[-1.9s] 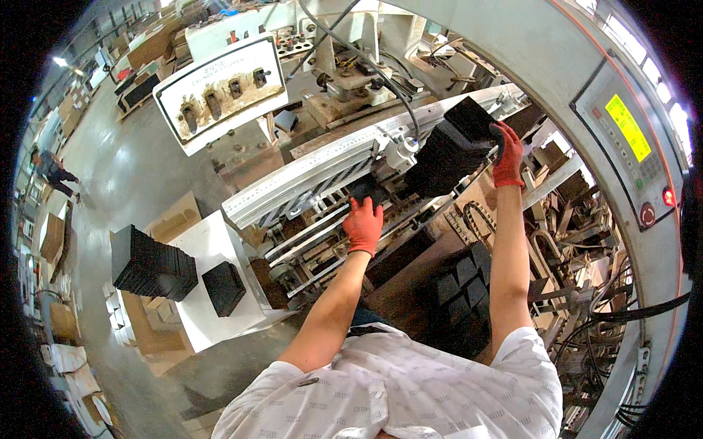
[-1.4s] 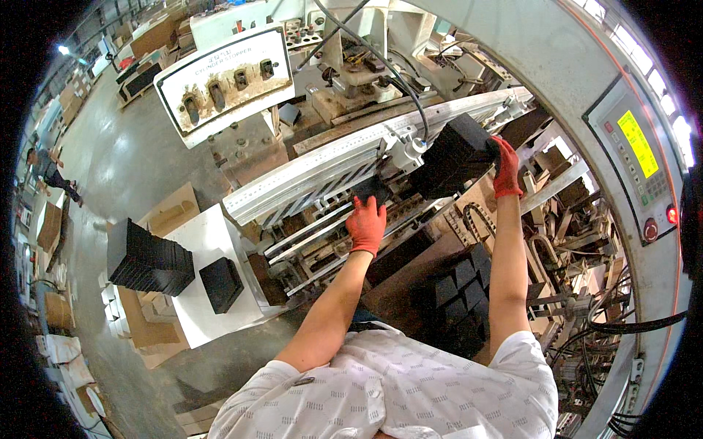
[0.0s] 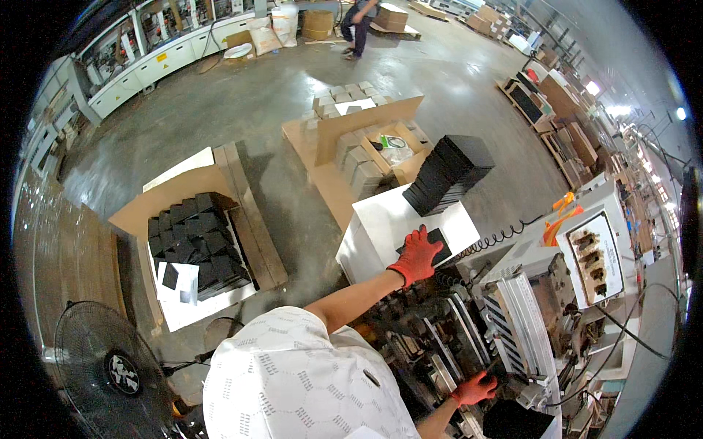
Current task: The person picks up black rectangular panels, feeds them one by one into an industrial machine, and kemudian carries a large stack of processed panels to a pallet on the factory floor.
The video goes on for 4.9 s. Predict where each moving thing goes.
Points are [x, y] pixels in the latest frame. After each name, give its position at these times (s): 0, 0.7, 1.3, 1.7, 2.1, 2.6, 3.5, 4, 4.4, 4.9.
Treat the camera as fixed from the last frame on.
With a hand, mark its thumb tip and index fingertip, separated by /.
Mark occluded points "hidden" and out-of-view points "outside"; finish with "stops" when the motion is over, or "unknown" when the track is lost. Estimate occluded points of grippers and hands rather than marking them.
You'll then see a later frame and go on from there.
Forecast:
black panel: [500, 383] [484, 366] [473, 414] outside outside [532, 438] stops
black panel: [432, 246] [463, 326] [494, 369] [494, 368] [492, 370] [493, 368] [503, 380] [493, 369] [493, 370] [496, 386]
black panel: hidden [427, 251] [427, 251] [427, 251] [427, 251] [427, 251] [428, 248] [455, 275] [469, 332] [488, 360]
left hand: [430, 269]/[437, 245] [447, 340]/[459, 318] [477, 380]/[490, 367] [477, 382]/[488, 370] [479, 381]/[488, 369] [480, 381]/[486, 372] [431, 268]/[431, 242] [446, 295]/[443, 270] [451, 344]/[461, 322] [469, 370]/[481, 355]
right hand: [488, 373]/[496, 378] [482, 374]/[490, 372] [475, 422]/[480, 429] outside outside outside [491, 370]/[500, 375] [477, 370]/[492, 372] [477, 370]/[491, 369] [480, 393]/[488, 399]

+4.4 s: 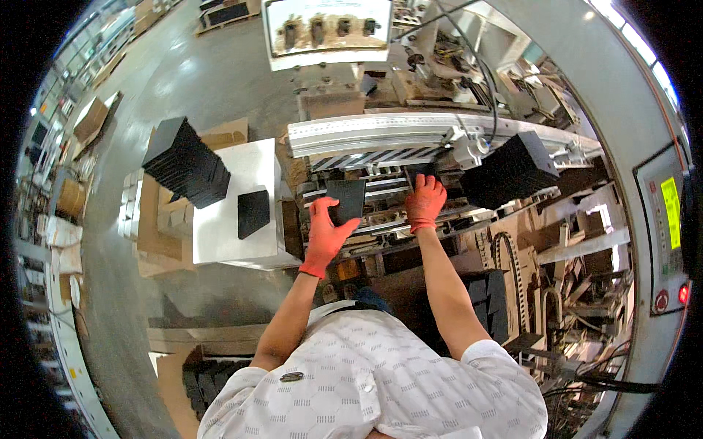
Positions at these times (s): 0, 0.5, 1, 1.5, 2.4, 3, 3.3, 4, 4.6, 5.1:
black panel: [422, 176] [438, 185] [534, 216] [547, 150] [541, 150] stops
black panel: [345, 201] [402, 181] [424, 175] [423, 177] [420, 177] [422, 177] [425, 177] [424, 176] [496, 223] [574, 159]
black panel: [253, 213] [253, 213] [253, 213] [253, 213] [253, 213] [252, 204] [257, 202] [358, 205] [423, 175] [421, 174]
left hand: [356, 221]/[335, 202] [407, 201]/[396, 184] [426, 195]/[418, 183] [428, 195]/[420, 183] [412, 211]/[410, 193] [266, 216]/[245, 209] [272, 216]/[252, 209] [361, 230]/[349, 208] [428, 195]/[419, 177] [428, 192]/[419, 178]
right hand: [414, 191]/[420, 178] [438, 203]/[449, 197] [538, 234]/[552, 230] [571, 166]/[568, 158] [433, 187]/[442, 177] [411, 192]/[419, 174] [411, 194]/[422, 176] [410, 192]/[415, 178] [490, 237]/[503, 232] [586, 185]/[593, 176]

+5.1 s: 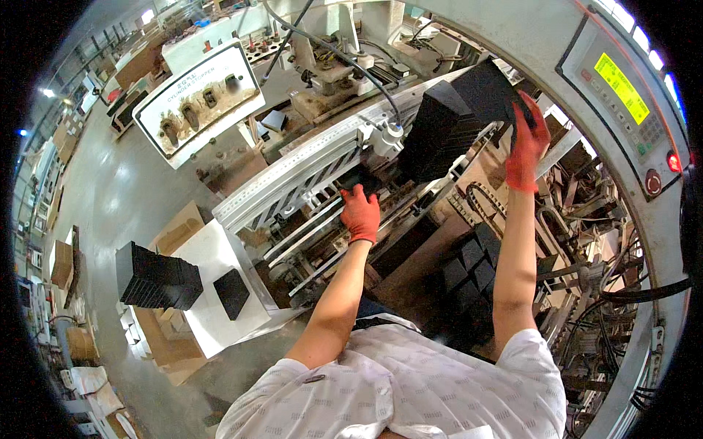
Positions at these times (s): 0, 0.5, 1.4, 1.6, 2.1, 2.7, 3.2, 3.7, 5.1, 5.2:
black panel: [487, 92] [453, 94] [459, 94] [459, 94] [459, 94] [459, 94] [459, 94] [459, 94] hidden hidden
black panel: [358, 181] [359, 184] [361, 187] [360, 186] [361, 183] [364, 181] [359, 182] [362, 184] [471, 84] [460, 84]
black panel: [231, 293] [231, 293] [231, 293] [231, 293] [231, 293] [231, 293] [229, 289] [272, 258] [360, 183] [359, 184]
left hand: [373, 194]/[358, 186] [373, 196]/[358, 188] [339, 217]/[339, 209] [328, 219]/[337, 210] [333, 219]/[340, 204] [351, 213]/[352, 196] [261, 285]/[225, 283] [291, 270]/[266, 265] [373, 196]/[361, 189] [370, 201]/[357, 190]
right hand: [514, 107]/[517, 95] [482, 96]/[473, 91] [368, 196]/[366, 187] [363, 202]/[359, 191] [365, 199]/[358, 189] [367, 194]/[366, 184] [353, 204]/[362, 186] [370, 204]/[370, 193] [501, 87]/[496, 83] [486, 85]/[481, 84]

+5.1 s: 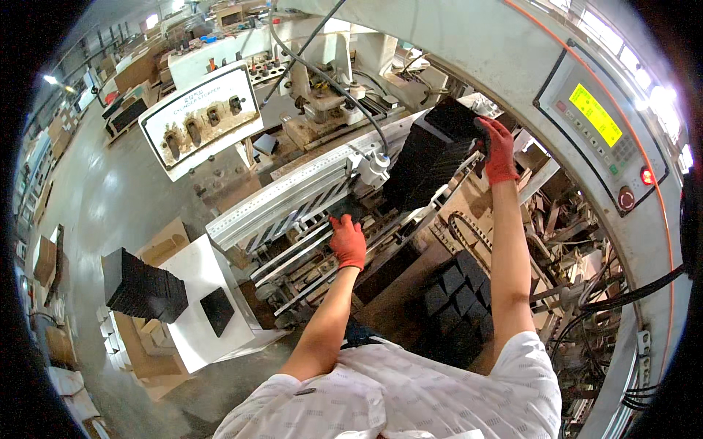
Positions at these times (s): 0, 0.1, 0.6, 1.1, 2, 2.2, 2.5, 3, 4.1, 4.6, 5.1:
black panel: [455, 119] [446, 117] [440, 122] [440, 125] [440, 125] [440, 125] [440, 125] [440, 125] [440, 125] hidden hidden
black panel: [346, 211] [345, 211] [347, 215] [347, 215] [345, 213] [347, 212] [348, 211] [411, 237] [470, 149] [439, 121] [424, 121]
black panel: [216, 311] [216, 311] [216, 311] [216, 311] [219, 298] [278, 277] [320, 242] [349, 213] stops
stack of black panels: [431, 157] [431, 157] [431, 157] [431, 157] [431, 157] [431, 157] [431, 157] [431, 157] [431, 157] [431, 157] [414, 157]
left hand: [357, 224]/[346, 216] [355, 229]/[343, 218] [296, 301]/[273, 281] [249, 314]/[229, 304] [236, 304]/[217, 305] [293, 290]/[271, 285] [336, 254]/[312, 247] [361, 228]/[346, 221] [354, 231]/[340, 220] [373, 224]/[363, 214] [377, 185]/[388, 182]
right hand: [482, 121]/[478, 116] [469, 119]/[464, 118] [479, 128]/[465, 129] [484, 137]/[476, 131] [350, 235]/[344, 210] [349, 230]/[344, 217] [351, 230]/[348, 217] [416, 253]/[423, 240] [499, 163]/[503, 153] [466, 126]/[463, 125] [459, 152]/[447, 153]

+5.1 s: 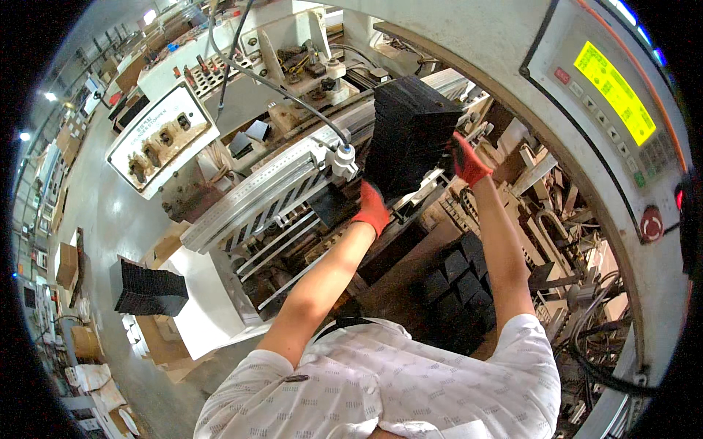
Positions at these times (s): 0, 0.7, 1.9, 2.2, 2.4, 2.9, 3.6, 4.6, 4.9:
black panel: [418, 95] [431, 109] [456, 207] [419, 214] [338, 236] [192, 345] [148, 419] [122, 438] outside
stack of black panels: [409, 136] [420, 138] [431, 226] [394, 248] [333, 269] [212, 350] [161, 411] [134, 433] outside
left hand: [368, 169]/[383, 164] [383, 152]/[392, 143] [348, 244]/[382, 230] [299, 289]/[326, 269] [264, 328]/[285, 309] [215, 403]/[215, 377] outside/[175, 428] outside outside
right hand: [461, 131]/[448, 131] [424, 149]/[409, 149] unknown

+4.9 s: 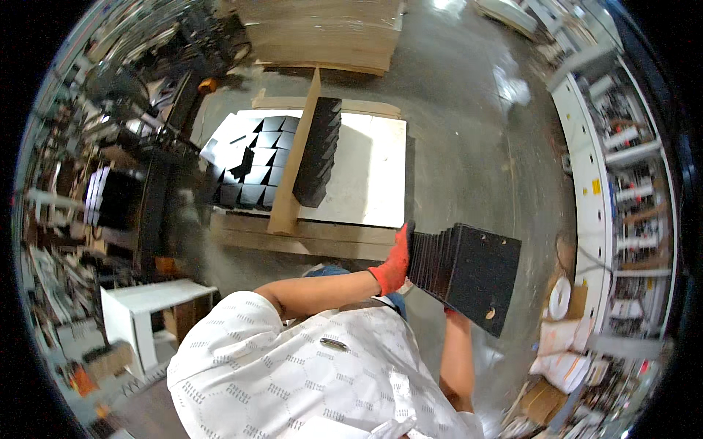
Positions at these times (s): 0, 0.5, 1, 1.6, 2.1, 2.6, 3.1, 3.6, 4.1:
black panel: [484, 275] [507, 207] [487, 157] [472, 112] [449, 107] [422, 103] [389, 125] [382, 129] [376, 136]
stack of black panels: [465, 271] [491, 213] [483, 161] [469, 117] [443, 106] [410, 102] [376, 126] [372, 131] [369, 136]
left hand: [400, 226]/[422, 235] [426, 205]/[443, 203] [447, 167]/[460, 155] [436, 135]/[444, 121] [414, 101]/[422, 88] [380, 105]/[382, 96] [343, 134]/[343, 125] [342, 140]/[342, 132] [349, 142]/[348, 135]

